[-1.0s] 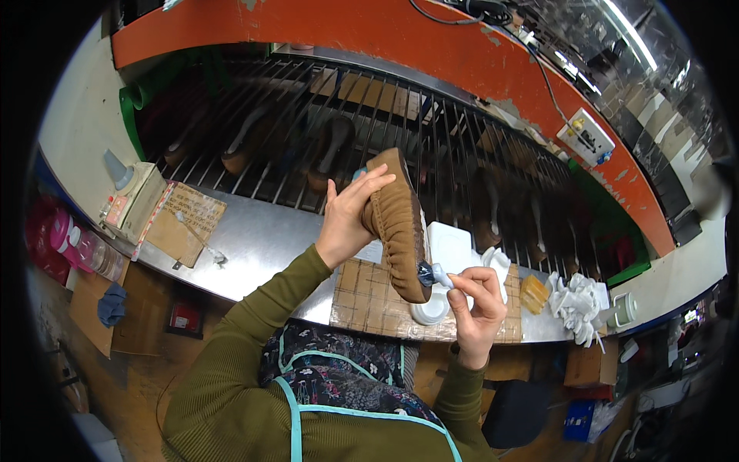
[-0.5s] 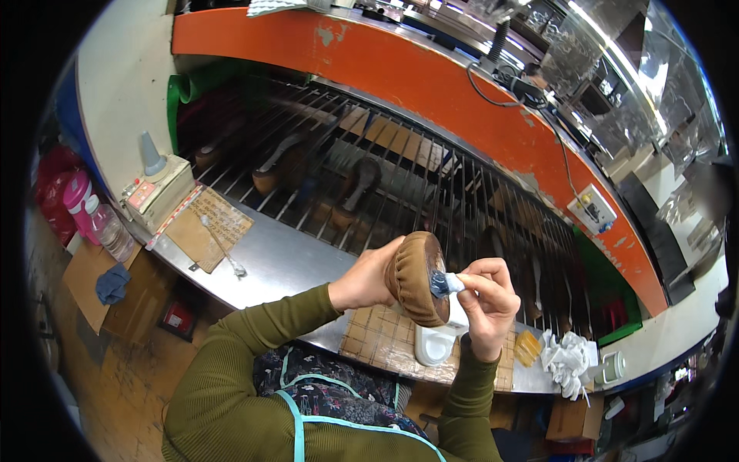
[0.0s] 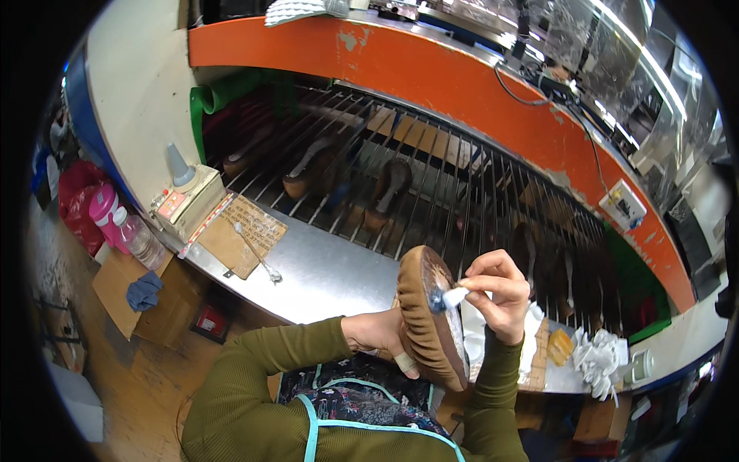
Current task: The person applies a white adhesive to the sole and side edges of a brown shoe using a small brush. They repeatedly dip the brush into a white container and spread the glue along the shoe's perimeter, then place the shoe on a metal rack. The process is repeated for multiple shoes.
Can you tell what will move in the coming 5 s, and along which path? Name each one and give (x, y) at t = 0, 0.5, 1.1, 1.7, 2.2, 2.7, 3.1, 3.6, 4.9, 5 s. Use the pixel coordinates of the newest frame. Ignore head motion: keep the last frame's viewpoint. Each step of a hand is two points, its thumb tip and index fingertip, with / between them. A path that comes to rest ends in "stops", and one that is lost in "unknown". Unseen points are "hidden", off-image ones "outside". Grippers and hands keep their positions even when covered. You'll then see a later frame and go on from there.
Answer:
brown suede shoe on a blue last: (431, 318) (379, 309) (358, 278) (437, 298) (435, 300) (437, 302) (437, 298) (424, 309) (415, 291) (416, 290)
small light-blue glue brush: (456, 296) (487, 362) (483, 364) (471, 324) (470, 270) (472, 270) (466, 293) (452, 313) (441, 348) (443, 356)
left hand: (416, 379)/(444, 345) (332, 292)/(388, 252) (324, 239)/(391, 256) (418, 300)/(433, 278) (423, 327)/(429, 275) (423, 321)/(433, 274) (430, 291)/(441, 269) (411, 280)/(433, 281) (415, 263)/(422, 254) (415, 262)/(423, 256)
right hand: (461, 298)/(462, 285) (495, 370)/(498, 367) (493, 366)/(490, 371) (479, 337)/(489, 328) (478, 286)/(484, 278) (481, 283)/(490, 273) (475, 304)/(483, 292) (461, 325)/(462, 318) (450, 356)/(454, 348) (453, 361)/(457, 352)

